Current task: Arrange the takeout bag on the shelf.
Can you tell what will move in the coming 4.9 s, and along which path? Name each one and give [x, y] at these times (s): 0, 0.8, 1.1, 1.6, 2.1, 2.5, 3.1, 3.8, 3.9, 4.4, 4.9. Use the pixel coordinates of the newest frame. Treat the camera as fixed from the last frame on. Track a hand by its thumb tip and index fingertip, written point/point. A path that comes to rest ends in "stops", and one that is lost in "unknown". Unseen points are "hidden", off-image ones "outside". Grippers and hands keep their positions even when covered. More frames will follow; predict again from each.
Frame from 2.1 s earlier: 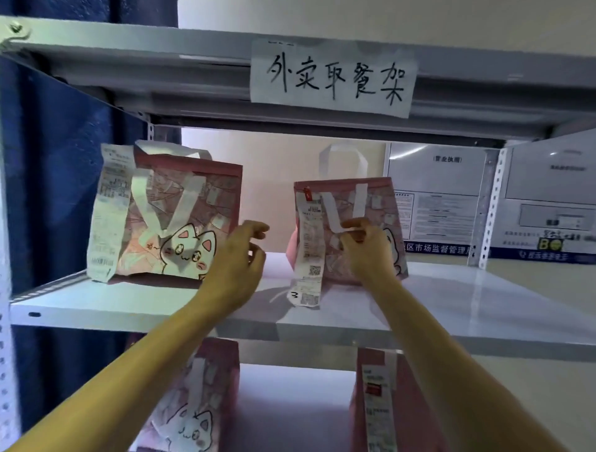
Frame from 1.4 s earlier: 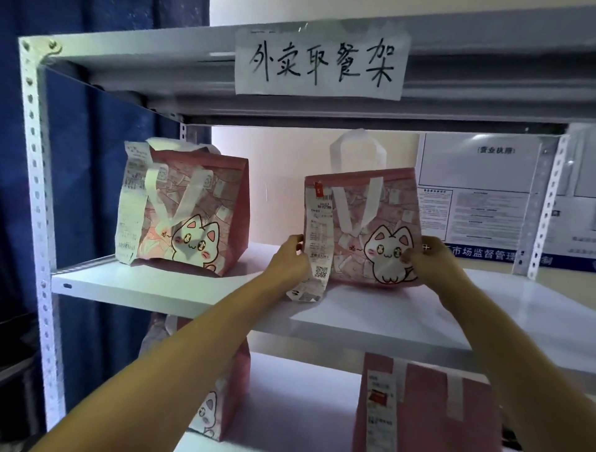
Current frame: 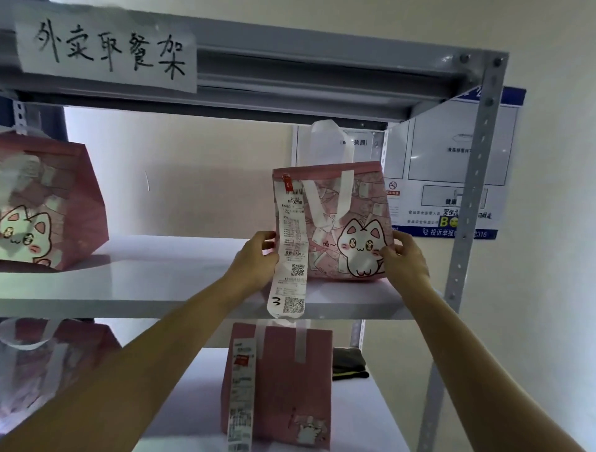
pink cat-pattern bag with receipt 3: [332, 224] [348, 220] [346, 225] stops
plain pink bag with receipt 2: [279, 385] [279, 385] [279, 385] [279, 385] [283, 378] [288, 376] outside [112, 427] [100, 376] [128, 235] [170, 224]
left hand: [280, 248]/[278, 234] [286, 266]/[290, 244] [277, 293]/[287, 269] [238, 417]/[253, 385] [228, 399]/[223, 376] [237, 400]/[232, 379] outside/[155, 451] outside outside outside [90, 225]/[85, 212]
right hand: [387, 248]/[388, 232] [403, 249]/[415, 234] [397, 271]/[404, 253] [339, 390]/[344, 364] [318, 402]/[325, 382] [319, 393]/[330, 374] outside/[314, 439] [206, 445]/[203, 406] [208, 398]/[204, 353] [227, 235]/[230, 197] [237, 228]/[234, 221]

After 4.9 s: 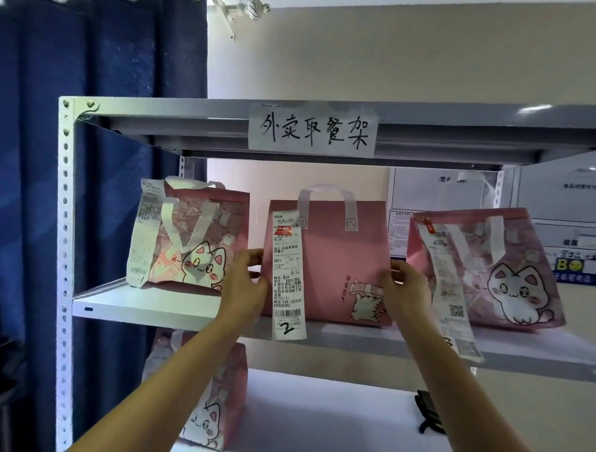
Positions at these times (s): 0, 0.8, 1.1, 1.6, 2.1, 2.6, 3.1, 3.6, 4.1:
plain pink bag with receipt 2: [327, 263] [329, 255] [329, 256] [331, 254] [313, 284] stops
pink cat-pattern bag with receipt 046: [210, 401] [210, 401] [210, 401] [210, 401] [210, 401] [210, 401] [210, 401] [193, 380] [246, 387]
left hand: [275, 262]/[268, 251] [277, 260]/[282, 249] [275, 263]/[278, 251] [261, 286]/[268, 268] [231, 374]/[251, 358] [192, 431]/[209, 418] [141, 434]/[156, 415] [142, 403]/[146, 398] [192, 408]/[201, 392]
right hand: [387, 270]/[381, 262] [386, 270]/[381, 260] [384, 274]/[380, 263] [383, 279]/[387, 265] [347, 348]/[343, 329] [272, 406]/[264, 394] [234, 412]/[231, 401] [210, 421]/[222, 398] [263, 423]/[276, 414]

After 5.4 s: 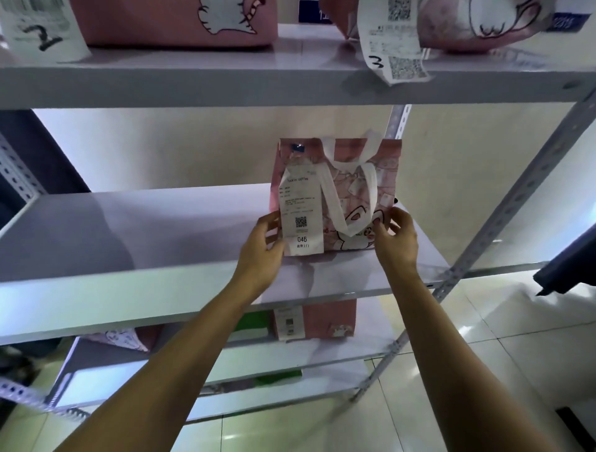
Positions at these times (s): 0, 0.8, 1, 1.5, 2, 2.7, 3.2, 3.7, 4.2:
pink cat-pattern bag with label 39: [126, 339] [126, 339] [126, 339] [126, 339] [126, 339] [126, 339] [126, 339] [126, 339] [110, 308]
left hand: [285, 234]/[281, 213] [263, 278]/[275, 265] [249, 309]/[262, 302] [248, 368]/[260, 359] [268, 373]/[277, 363] [231, 394]/[238, 383] [141, 420]/[149, 405] [86, 406]/[94, 393] [63, 403]/[72, 390]
right hand: [379, 219]/[389, 209] [371, 263]/[375, 249] [359, 298]/[352, 285] [322, 352]/[315, 343] [327, 364]/[321, 356] [273, 368]/[264, 364] [189, 381]/[178, 381] [129, 352]/[132, 340] [127, 325]/[138, 319]

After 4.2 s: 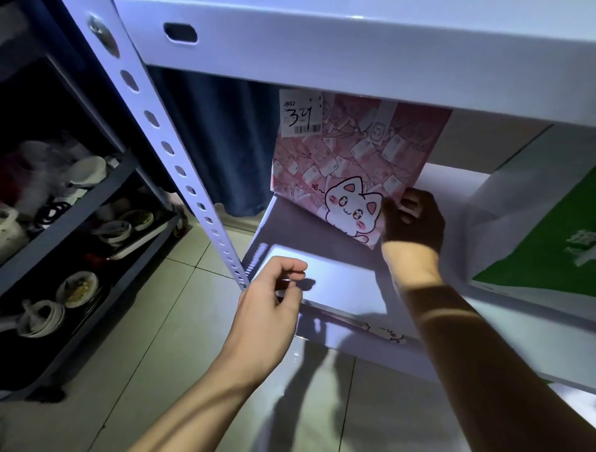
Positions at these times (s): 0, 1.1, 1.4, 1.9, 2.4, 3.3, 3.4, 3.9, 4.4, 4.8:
pink cat-pattern bag with label 39: [354, 163] [496, 386] hidden hidden hidden hidden hidden hidden hidden hidden
left hand: [290, 285]/[308, 272] [340, 417]/[346, 350] outside unknown
right hand: [383, 200]/[395, 197] outside outside unknown

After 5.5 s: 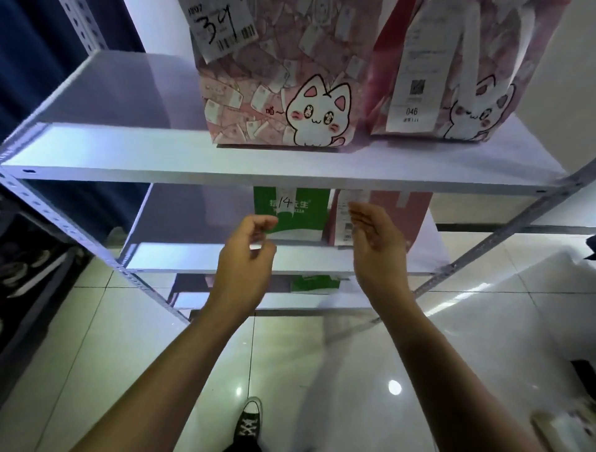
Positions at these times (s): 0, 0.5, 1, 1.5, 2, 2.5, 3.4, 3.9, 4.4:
green pizza bag with receipt 14: [291, 212] [291, 212] [292, 195] [291, 203] [290, 238] [287, 297] [137, 221] outside [2, 58]
left hand: [268, 244]/[277, 224] [267, 239]/[270, 224] [256, 218]/[252, 200] [255, 222]/[254, 205] [248, 251]/[254, 247] [233, 310]/[241, 302] [6, 268]/[10, 261] outside outside
right hand: [357, 228]/[352, 208] [327, 234]/[326, 215] [321, 223]/[328, 202] [323, 227]/[320, 216] [329, 255]/[322, 252] [336, 307]/[326, 301] [260, 213]/[242, 211] [101, 61]/[80, 41] [112, 80]/[112, 95]

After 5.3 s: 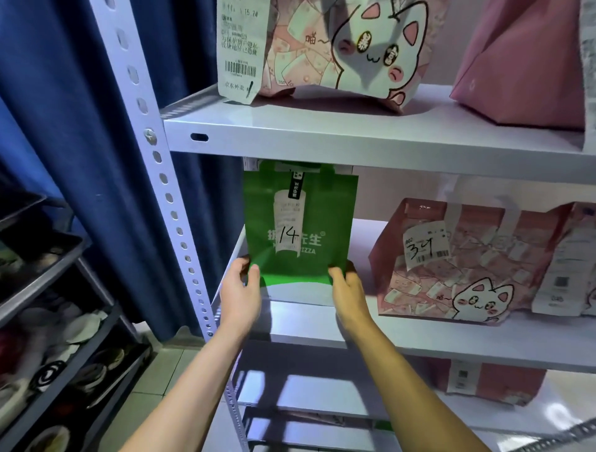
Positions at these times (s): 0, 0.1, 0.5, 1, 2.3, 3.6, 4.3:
pink cat-pattern bag with label 39: [461, 261] [461, 261] [461, 261] [461, 261] [405, 244] [383, 236] [383, 236]
left hand: [253, 267]/[257, 264] [254, 266]/[256, 257] [251, 269]/[251, 254] [273, 298]/[275, 273] [407, 292]/[388, 275] [461, 378]/[465, 358] outside/[452, 447]
right hand: [329, 267]/[326, 269] [329, 264]/[325, 264] [329, 261]/[325, 261] [356, 299]/[359, 286] [495, 312]/[504, 294] [573, 368]/[575, 344] outside/[500, 435]

